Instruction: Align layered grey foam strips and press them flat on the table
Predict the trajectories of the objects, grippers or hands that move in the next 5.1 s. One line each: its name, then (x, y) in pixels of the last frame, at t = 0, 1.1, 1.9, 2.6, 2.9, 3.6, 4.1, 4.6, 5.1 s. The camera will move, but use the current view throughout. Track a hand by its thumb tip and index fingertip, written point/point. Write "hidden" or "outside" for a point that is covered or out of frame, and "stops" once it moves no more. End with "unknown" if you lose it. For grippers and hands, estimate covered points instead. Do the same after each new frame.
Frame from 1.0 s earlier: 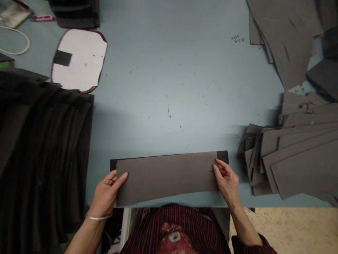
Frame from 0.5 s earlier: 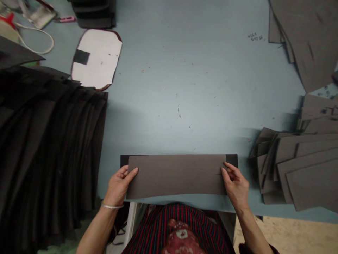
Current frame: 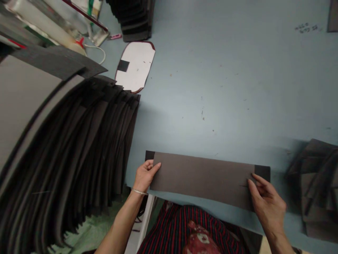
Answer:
grey foam strip: (200, 178) (199, 177) (200, 177) (201, 177) (202, 178) (199, 175) (193, 170) (197, 172) (197, 172)
black backing strip: (201, 178) (201, 178) (201, 178) (201, 178) (201, 178) (201, 178) (200, 174) (209, 179) (209, 180)
left hand: (161, 164)/(158, 163) (158, 162)/(153, 163) (157, 155)/(155, 157) (156, 155)/(152, 151) (157, 154)/(153, 152) (155, 152)/(152, 151) (228, 161)/(229, 153) (242, 168)/(241, 152) (243, 171)/(242, 153)
right hand: (249, 182)/(255, 174) (248, 181)/(255, 174) (249, 182)/(255, 174) (249, 181)/(256, 174) (249, 181)/(255, 174) (247, 178)/(250, 171) (263, 197)/(258, 193) (250, 193)/(245, 197) (248, 191)/(246, 197)

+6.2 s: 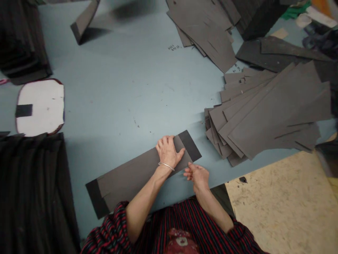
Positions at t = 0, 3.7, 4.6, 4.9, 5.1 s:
grey foam strip: (144, 175) (118, 180) (131, 179) stops
black backing strip: (144, 175) (100, 195) (114, 186) stops
left hand: (183, 149)/(175, 138) (95, 190)/(91, 191) (95, 172)/(91, 172) (95, 171)/(94, 170) (95, 171)/(95, 170)
right hand: (188, 163)/(189, 168) (116, 182)/(106, 167) (101, 162)/(99, 160) stops

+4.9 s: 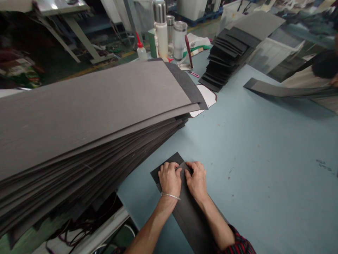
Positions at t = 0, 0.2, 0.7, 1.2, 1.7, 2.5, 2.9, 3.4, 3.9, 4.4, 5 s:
grey foam strip: (196, 223) (196, 223) (196, 225) (195, 228) (193, 223) (190, 223) (190, 224) (192, 219) (195, 220) (189, 214) (184, 217)
black backing strip: (196, 223) (196, 223) (196, 225) (195, 228) (193, 223) (190, 223) (190, 224) (192, 219) (195, 220) (189, 214) (184, 217)
left hand: (178, 168)/(178, 167) (178, 168)/(178, 167) (150, 172)/(154, 169) (157, 189)/(154, 185) (158, 187)/(153, 185) (150, 183)/(148, 182) (160, 181)/(159, 179) (174, 188)/(168, 170) (176, 188)/(171, 172) (172, 185)/(171, 168) (168, 216)/(164, 209)
right hand: (188, 170)/(186, 165) (188, 170)/(186, 165) (186, 171)/(187, 163) (183, 172)/(187, 163) (182, 167)/(186, 165) (181, 166)/(184, 161) (170, 169)/(181, 157) (181, 173)/(184, 160) (181, 172)/(186, 165) (182, 169)/(184, 162) (185, 190)/(194, 180)

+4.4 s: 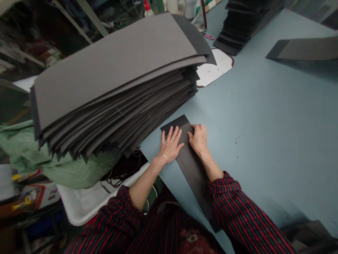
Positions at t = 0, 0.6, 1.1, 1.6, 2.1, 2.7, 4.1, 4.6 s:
left hand: (182, 144)/(180, 131) (178, 166)/(175, 162) (177, 159)/(176, 155) (176, 157)/(175, 153) (177, 156)/(175, 152) (178, 157)/(173, 151) (177, 149)/(170, 143) (173, 134)/(170, 130)
right hand: (190, 133)/(193, 128) (193, 150)/(201, 142) (187, 149)/(203, 140) (187, 148)/(203, 140) (188, 149)/(204, 140) (188, 149)/(204, 140) (197, 137)/(203, 132) (194, 127)/(196, 123)

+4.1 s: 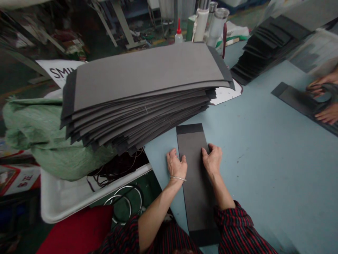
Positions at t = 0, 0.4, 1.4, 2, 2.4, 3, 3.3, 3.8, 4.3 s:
grey foam strip: (197, 178) (197, 173) (195, 173) (199, 173) (200, 173) (199, 171) stops
black backing strip: (197, 178) (197, 173) (195, 173) (199, 173) (200, 173) (199, 171) stops
left hand: (182, 156)/(177, 150) (180, 142)/(178, 137) unknown
right hand: (204, 149)/(209, 145) (202, 139)/(204, 135) (217, 209)/(223, 205) (188, 213)/(198, 196) (190, 213)/(198, 197) (194, 215)/(199, 201) (194, 215)/(197, 201) (195, 213)/(198, 199) (195, 209)/(197, 198)

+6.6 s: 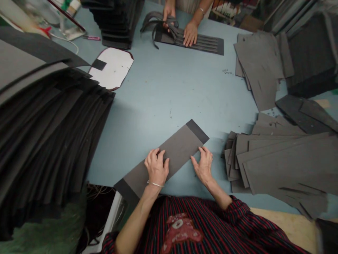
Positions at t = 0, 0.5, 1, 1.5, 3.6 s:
left hand: (167, 159)/(165, 152) (163, 149)/(160, 145) (170, 146)/(168, 142) (170, 145)/(169, 143) unknown
right hand: (193, 156)/(199, 147) (183, 145)/(177, 138) (179, 148)/(174, 139) (180, 147)/(175, 139) unknown

